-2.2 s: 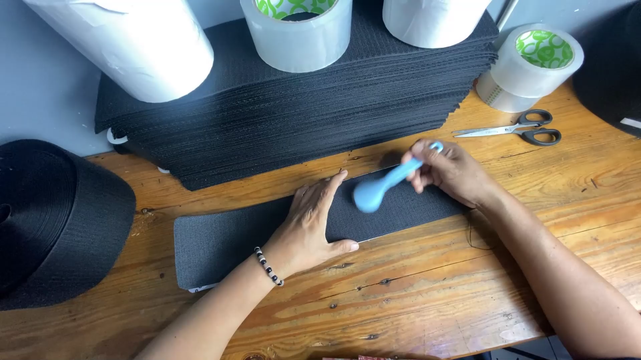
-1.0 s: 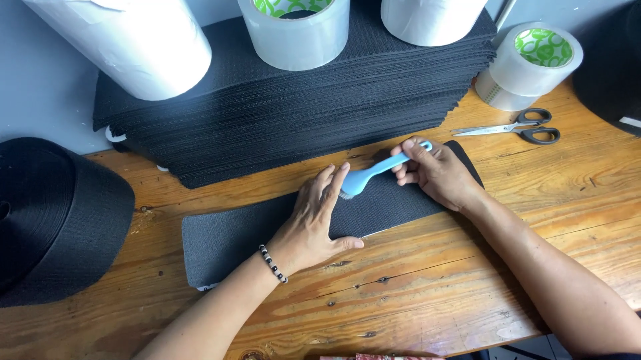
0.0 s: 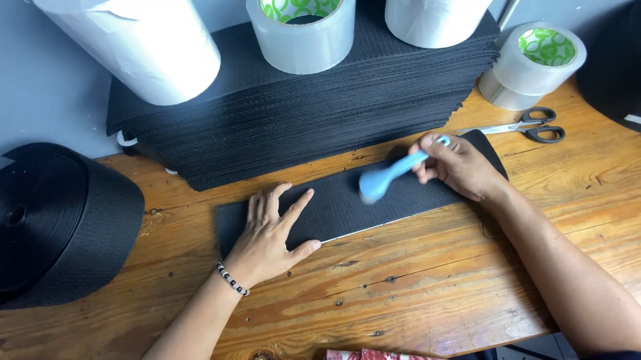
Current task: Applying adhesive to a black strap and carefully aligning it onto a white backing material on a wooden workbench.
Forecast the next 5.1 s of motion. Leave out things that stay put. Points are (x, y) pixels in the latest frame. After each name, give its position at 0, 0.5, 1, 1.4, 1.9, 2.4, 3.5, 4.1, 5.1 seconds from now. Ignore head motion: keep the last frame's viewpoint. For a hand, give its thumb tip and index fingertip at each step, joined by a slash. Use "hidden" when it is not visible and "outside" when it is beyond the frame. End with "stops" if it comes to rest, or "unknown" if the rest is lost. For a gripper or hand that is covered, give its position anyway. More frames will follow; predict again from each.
light blue brush: (400, 168) (394, 168) (388, 173) (393, 187) (382, 175) (372, 181) (375, 167) (366, 175) (374, 166)
black strap piece: (359, 200) (360, 201) (362, 201) (361, 197) (370, 200) (372, 200) (372, 198) (382, 200) (390, 195)
left hand: (316, 244)/(311, 192) (317, 245)/(302, 188) (318, 247)/(303, 191) (318, 246)/(303, 191) (324, 246)/(310, 191) (327, 247)/(312, 193) (328, 247)/(312, 190) (340, 249)/(316, 180) (319, 253)/(302, 176)
right hand: (421, 139)/(410, 152) (416, 141)/(404, 155) (408, 148)/(398, 161) (406, 156)/(399, 171) (403, 150)/(390, 163) (392, 158)/(380, 170) (402, 152)/(384, 157) (390, 161)/(373, 165) (400, 153)/(383, 155)

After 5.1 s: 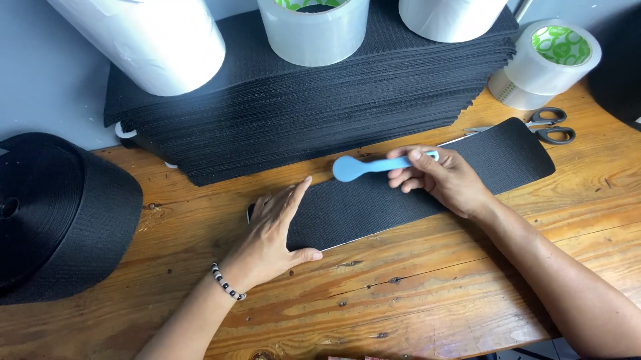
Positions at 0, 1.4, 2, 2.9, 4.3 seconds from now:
light blue brush: (382, 165) (377, 171) (384, 169) (379, 215) (362, 178)
black strap piece: (399, 196) (417, 192) (420, 192) (427, 185) (427, 185)
left hand: (323, 254)/(308, 175) (340, 256)/(326, 183) (314, 262)/(307, 181) (319, 257)/(311, 179) (322, 259)/(309, 181)
right hand: (409, 153)/(390, 154) (402, 159)/(384, 161) (408, 153)/(390, 160) (397, 188)/(383, 199) (386, 158)/(369, 165)

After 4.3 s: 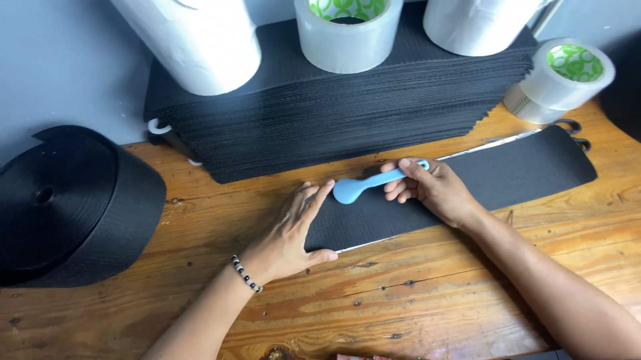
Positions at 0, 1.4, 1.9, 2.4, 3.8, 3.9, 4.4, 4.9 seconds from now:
light blue brush: (379, 180) (355, 201) (344, 225) (358, 248) (527, 135) (527, 141) (505, 136) (505, 136)
black strap piece: (444, 188) (450, 197) (452, 197) (452, 198) (369, 184) stops
white printed backing card: (453, 155) (421, 215) stops
left hand: (339, 257)/(329, 180) (323, 271)/(314, 174) (323, 269)/(315, 169) (319, 267)/(316, 174) (230, 234)/(250, 224) (222, 232)/(247, 216) (244, 213)/(251, 194) (204, 232)/(232, 190)
right hand: (402, 162)/(385, 168) (378, 186)/(361, 190) (365, 212)/(350, 214) (368, 221)/(357, 233) (537, 144)/(529, 137) (530, 150)/(523, 145) (484, 161)/(494, 145) (524, 161)/(492, 162)

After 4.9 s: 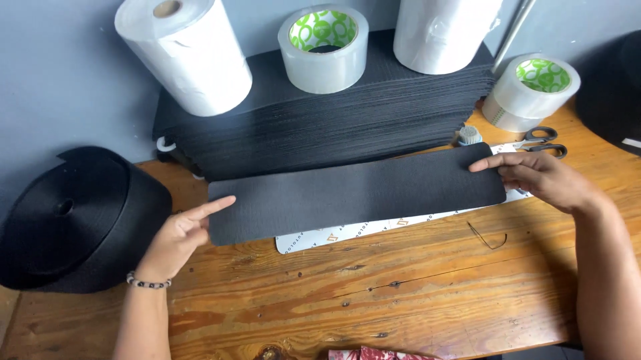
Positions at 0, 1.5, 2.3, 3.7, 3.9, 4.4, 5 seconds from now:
black strap piece: (357, 194) (352, 207) (356, 205) (347, 191) (346, 194) (351, 202) (349, 212)
left hand: (207, 238)/(233, 199) (223, 220)/(220, 212) (254, 257)/(255, 216) (239, 225)/(243, 196) (239, 224)/(243, 199) (241, 220)/(247, 206) (249, 228)/(256, 210)
right hand: (500, 168)/(472, 171) (484, 182)/(476, 175) (481, 181)/(473, 170) (457, 220)/(445, 155) (453, 220)/(443, 157) (443, 219)/(433, 156) (430, 241)/(413, 169)

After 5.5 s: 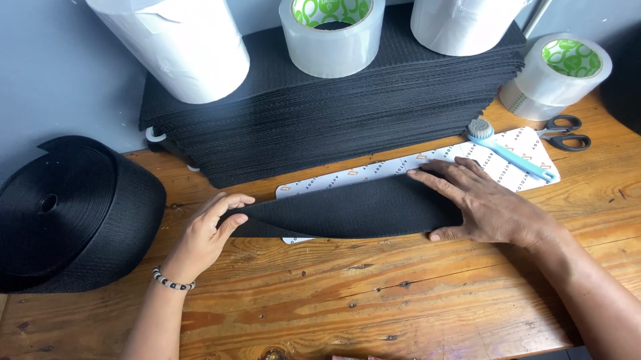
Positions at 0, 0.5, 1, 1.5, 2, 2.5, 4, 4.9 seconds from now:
black strap piece: (354, 209) (345, 202) (343, 207) (348, 203) (349, 205) (349, 204) (357, 191) (350, 209)
left hand: (244, 217)/(251, 201) (253, 244)/(248, 192) (286, 249)/(264, 187) (273, 238)/(265, 202) (261, 235)/(264, 204) (263, 225)/(268, 200) (256, 229)/(255, 204) (267, 239)/(262, 214)
right hand: (430, 238)/(412, 173) (440, 206)/(431, 167) (422, 201)/(424, 181) (439, 212)/(425, 158) (447, 198)/(436, 166) (440, 194)/(435, 171) (459, 184)/(473, 174) (437, 208)/(427, 174)

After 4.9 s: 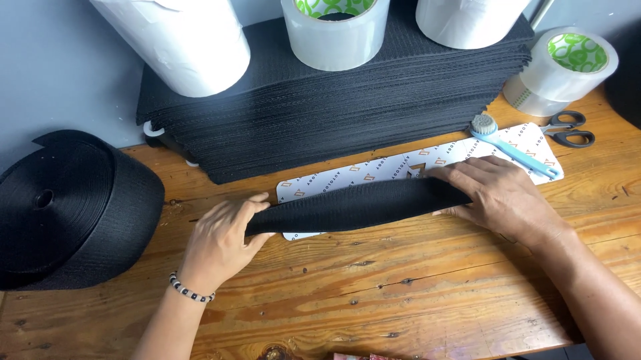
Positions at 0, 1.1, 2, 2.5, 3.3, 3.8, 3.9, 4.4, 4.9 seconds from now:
left hand: (268, 236)/(263, 210) (277, 230)/(279, 207) (278, 233)/(280, 211) (271, 240)/(282, 202) (257, 220)/(259, 199) (273, 232)/(273, 202) (268, 238)/(261, 203) (272, 228)/(254, 210) (274, 227)/(254, 217)
right hand: (441, 206)/(432, 171) (433, 206)/(421, 182) (440, 203)/(423, 180) (446, 196)/(423, 180) (437, 200)/(430, 174) (426, 227)/(412, 170) (430, 222)/(421, 159) (442, 197)/(444, 175) (442, 195)/(447, 176)

